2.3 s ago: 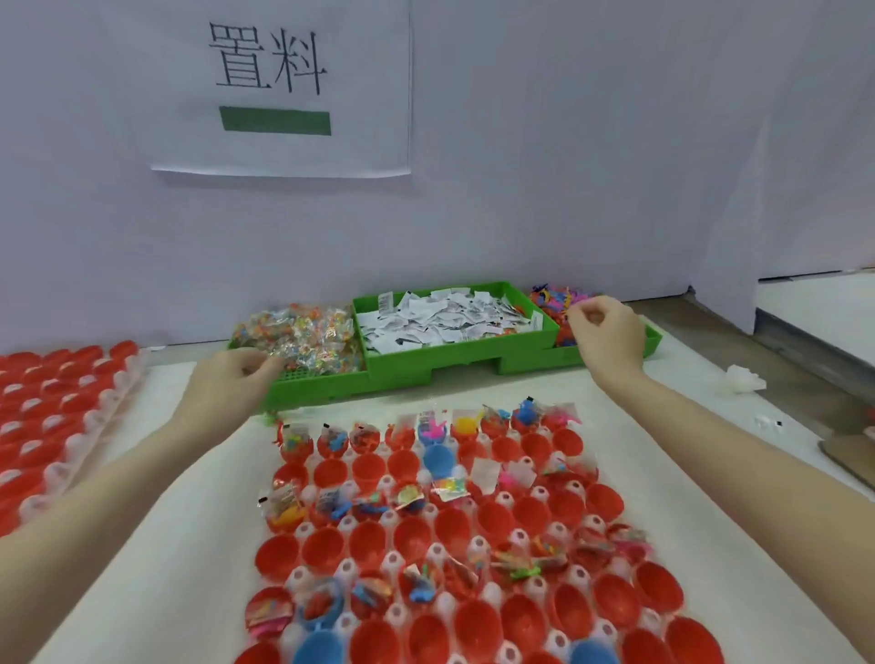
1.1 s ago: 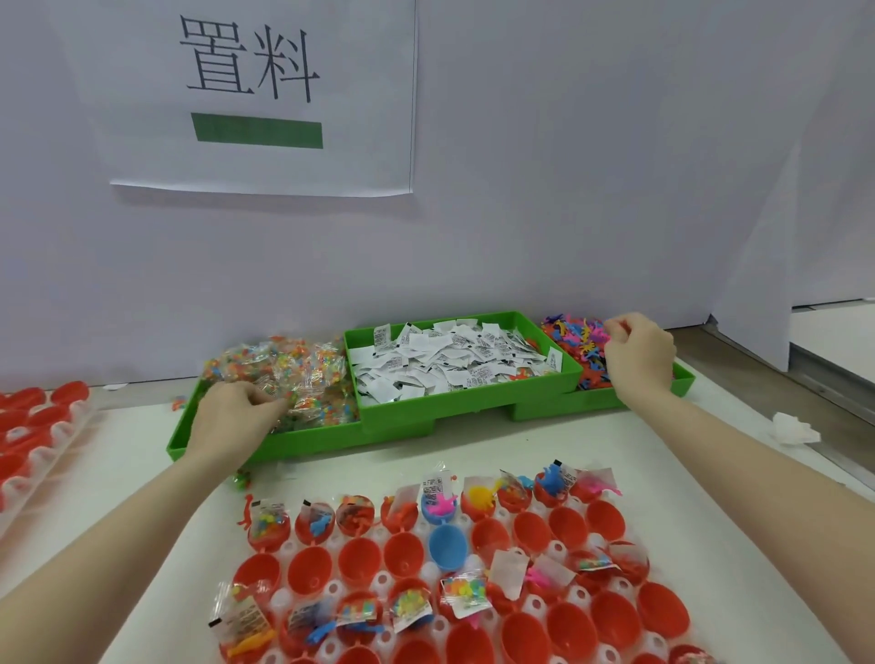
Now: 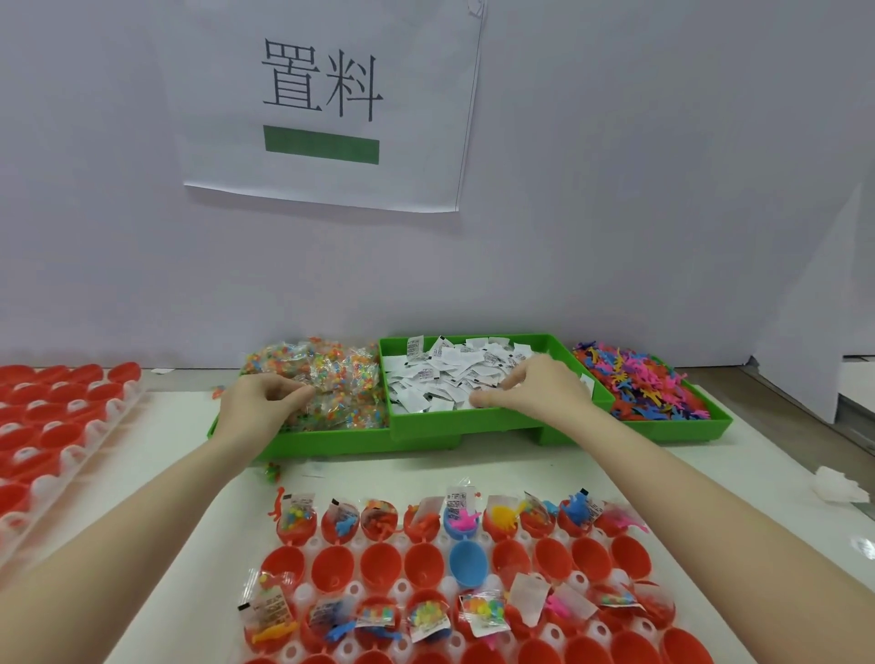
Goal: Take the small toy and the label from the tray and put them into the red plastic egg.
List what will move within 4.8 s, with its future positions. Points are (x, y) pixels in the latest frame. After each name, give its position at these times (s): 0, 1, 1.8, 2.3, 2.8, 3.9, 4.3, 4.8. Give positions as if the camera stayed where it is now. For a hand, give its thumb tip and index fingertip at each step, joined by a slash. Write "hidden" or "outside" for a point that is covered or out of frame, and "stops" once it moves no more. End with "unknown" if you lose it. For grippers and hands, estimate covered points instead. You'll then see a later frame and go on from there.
white paper label: hidden hidden (457, 367) (456, 513) outside outside outside outside
clear candy packet: hidden hidden (428, 412) (447, 528) outside hidden hidden hidden
left hand: (315, 383)/(309, 385) (279, 374)/(287, 370) (407, 341)/(444, 379) (482, 491)/(512, 487) outside outside outside unknown
right hand: (466, 391)/(502, 396) (523, 337)/(517, 350) (472, 349)/(473, 381) (465, 488)/(455, 532) outside/(472, 600) outside unknown

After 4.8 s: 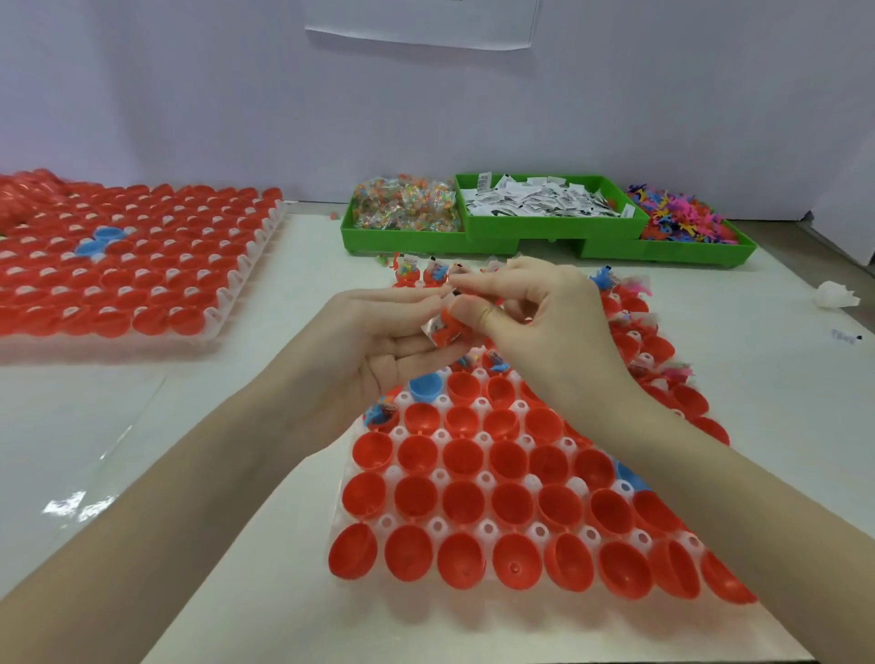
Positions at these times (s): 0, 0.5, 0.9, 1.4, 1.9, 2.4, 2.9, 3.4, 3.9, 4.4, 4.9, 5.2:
white paper label: (437, 329) hidden hidden hidden (413, 400) stops
small orange toy: (453, 319) hidden hidden hidden (423, 414) stops
left hand: (444, 310)/(477, 300) (407, 375)/(408, 355) (419, 438)/(402, 421) (408, 444)/(406, 431) (397, 234)/(399, 242) (416, 218)/(393, 225) (416, 219)/(403, 230) (408, 217)/(399, 226) (396, 212)/(395, 225) (374, 184)/(379, 191) (393, 187)/(396, 185) (408, 197)/(422, 192)
right hand: (445, 293)/(439, 269) (414, 372)/(422, 379) (419, 399)/(410, 398) (434, 406)/(395, 390) (579, 189)/(581, 206) (642, 234)/(655, 235) (646, 230)/(651, 230) (664, 172)/(666, 182) (531, 218)/(553, 227) (564, 178)/(575, 189) (583, 185)/(587, 200) (588, 160)/(584, 171)

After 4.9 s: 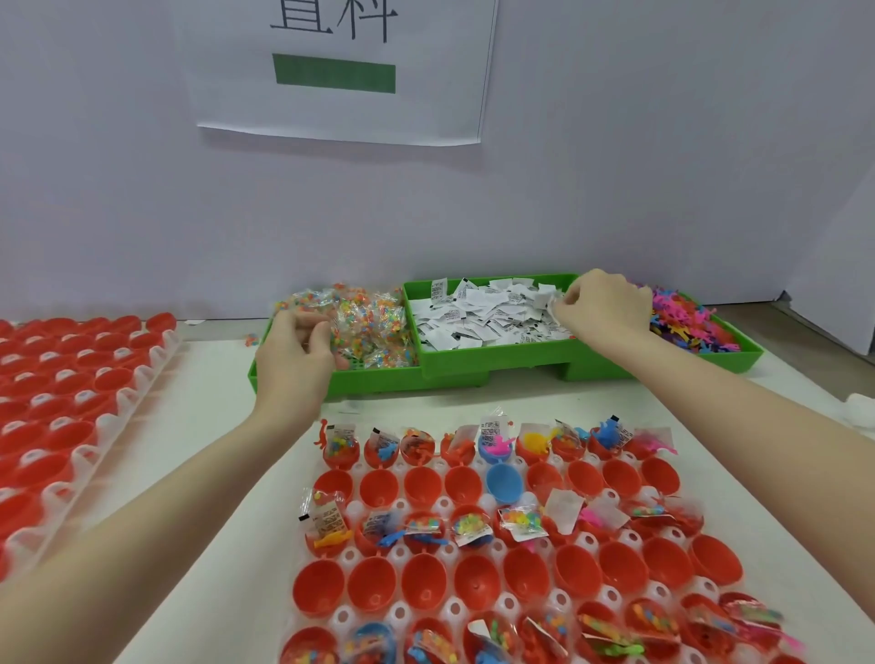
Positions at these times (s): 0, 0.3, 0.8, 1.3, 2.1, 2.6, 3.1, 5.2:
white paper label: hidden (561, 275) (474, 418) outside hidden hidden outside outside
left hand: (320, 317)/(324, 314) (341, 333)/(359, 331) (434, 373)/(466, 408) outside/(501, 649) unknown
right hand: (562, 292)/(568, 307) (567, 268)/(562, 279) (468, 410)/(475, 428) (569, 590)/(493, 565) unknown

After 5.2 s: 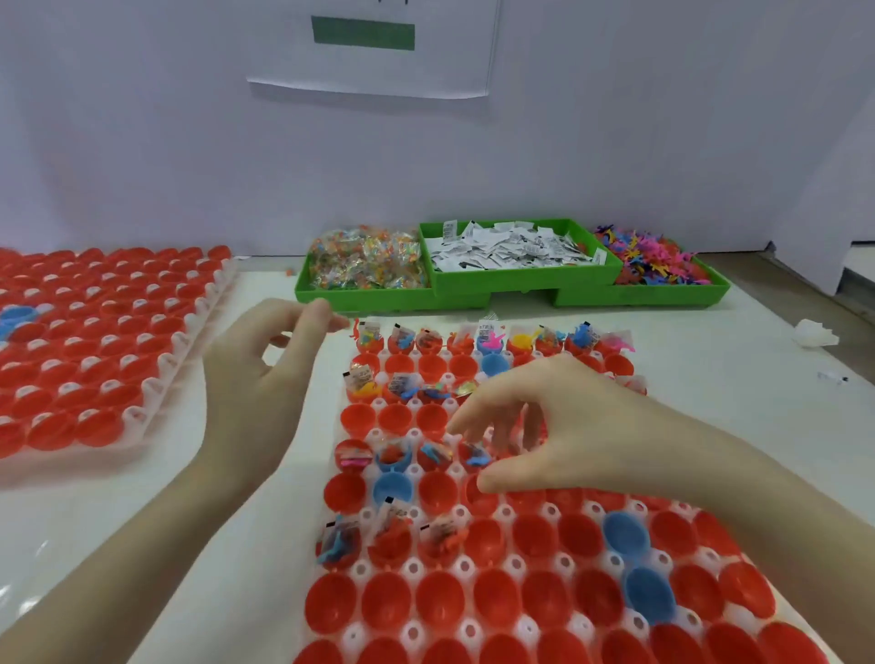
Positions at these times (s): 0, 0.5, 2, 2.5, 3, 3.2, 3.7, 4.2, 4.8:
white paper label: hidden hidden hidden hidden hidden hidden hidden (543, 219) (462, 345)
left hand: (328, 304)/(346, 325) (387, 256)/(373, 258) (357, 256)/(352, 263) (365, 247)/(365, 252) (405, 249)/(410, 247) (402, 254)/(408, 250) (395, 257)/(401, 256) (387, 253)/(393, 249) (482, 343)/(492, 320)
right hand: (463, 481)/(433, 444) (640, 256)/(634, 259) (666, 217)/(648, 248) (543, 206)/(553, 234) (508, 266)/(541, 251) (530, 264)/(534, 258) (525, 265)/(534, 261) (535, 208)/(535, 207) (466, 329)/(448, 339)

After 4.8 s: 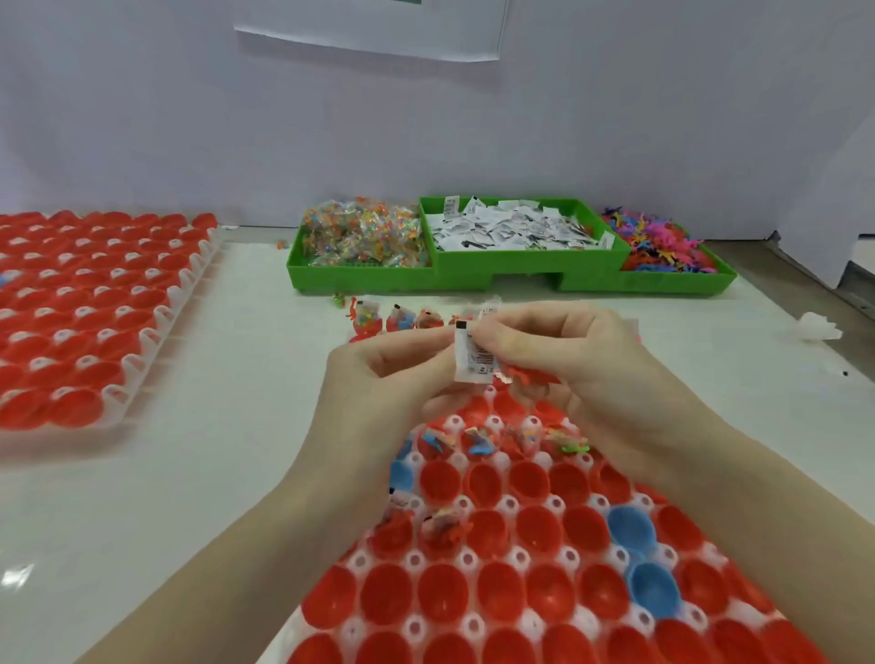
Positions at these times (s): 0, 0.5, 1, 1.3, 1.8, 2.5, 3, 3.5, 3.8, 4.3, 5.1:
white paper label: (473, 352) (506, 491) (528, 494) (530, 493) (538, 538) (488, 488) (488, 512) (479, 529) (485, 537) (483, 533) (503, 529)
small orange toy: hidden hidden (576, 461) (579, 494) (562, 518) (507, 488) hidden hidden hidden (478, 539) (497, 539)
clear candy packet: hidden (506, 438) (500, 444) (496, 448) (526, 463) hidden hidden hidden hidden hidden hidden
left hand: (498, 352)/(507, 324) (513, 475)/(540, 437) (533, 465)/(563, 444) (546, 479)/(537, 396) (542, 505)/(580, 472) (505, 506)/(505, 413) (503, 566)/(465, 515) (510, 571)/(459, 530) (504, 580)/(473, 570) (506, 591)/(479, 594) (374, 246)/(360, 258)
right hand: (478, 334)/(455, 343) (519, 480)/(504, 420) (567, 477)/(558, 413) (604, 548)/(564, 454) (570, 504)/(570, 470) (487, 489)/(470, 445) (487, 504)/(483, 500) (476, 516)/(464, 497) (478, 518)/(470, 517) (486, 522)/(470, 510) (637, 237)/(629, 246)

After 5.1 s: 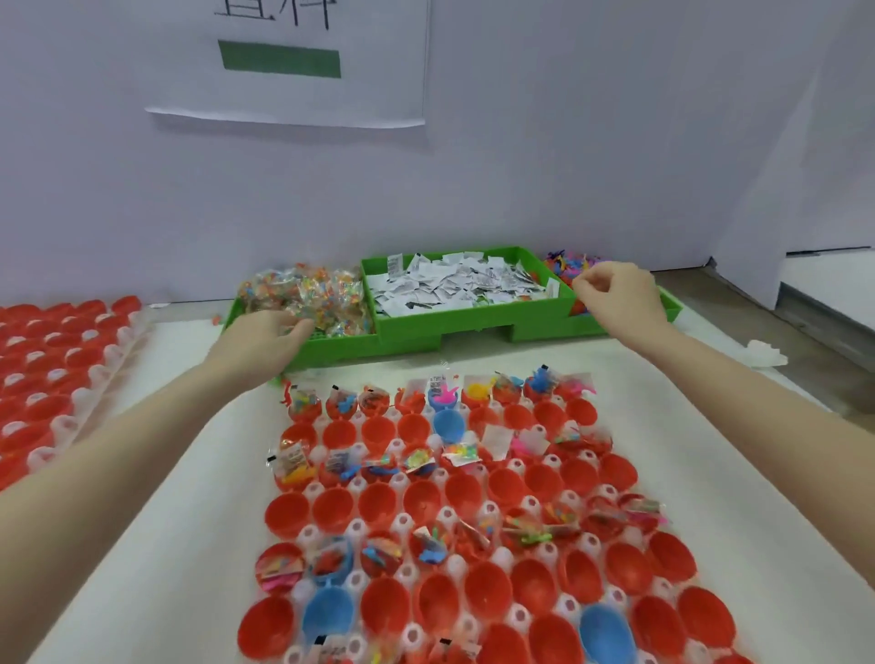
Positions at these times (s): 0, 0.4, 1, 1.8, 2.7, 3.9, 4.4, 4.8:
white paper label: hidden hidden hidden hidden (467, 516) (488, 560) (484, 574) (468, 577)
small orange toy: hidden hidden hidden hidden (542, 435) (560, 554) (520, 591) (494, 569)
left hand: (314, 311)/(303, 322) (320, 320)/(304, 344) (306, 317)/(306, 306) (312, 286)/(298, 274) (475, 535)/(480, 457) (493, 580)/(527, 555) (508, 601)/(525, 504) (484, 588)/(468, 433)
right hand: (578, 279)/(572, 288) (572, 307)/(579, 301) (600, 268)/(598, 256) (458, 269)/(471, 270) (443, 513)/(447, 485) (543, 632)/(526, 511) (540, 614)/(503, 535) (479, 559)/(436, 492)

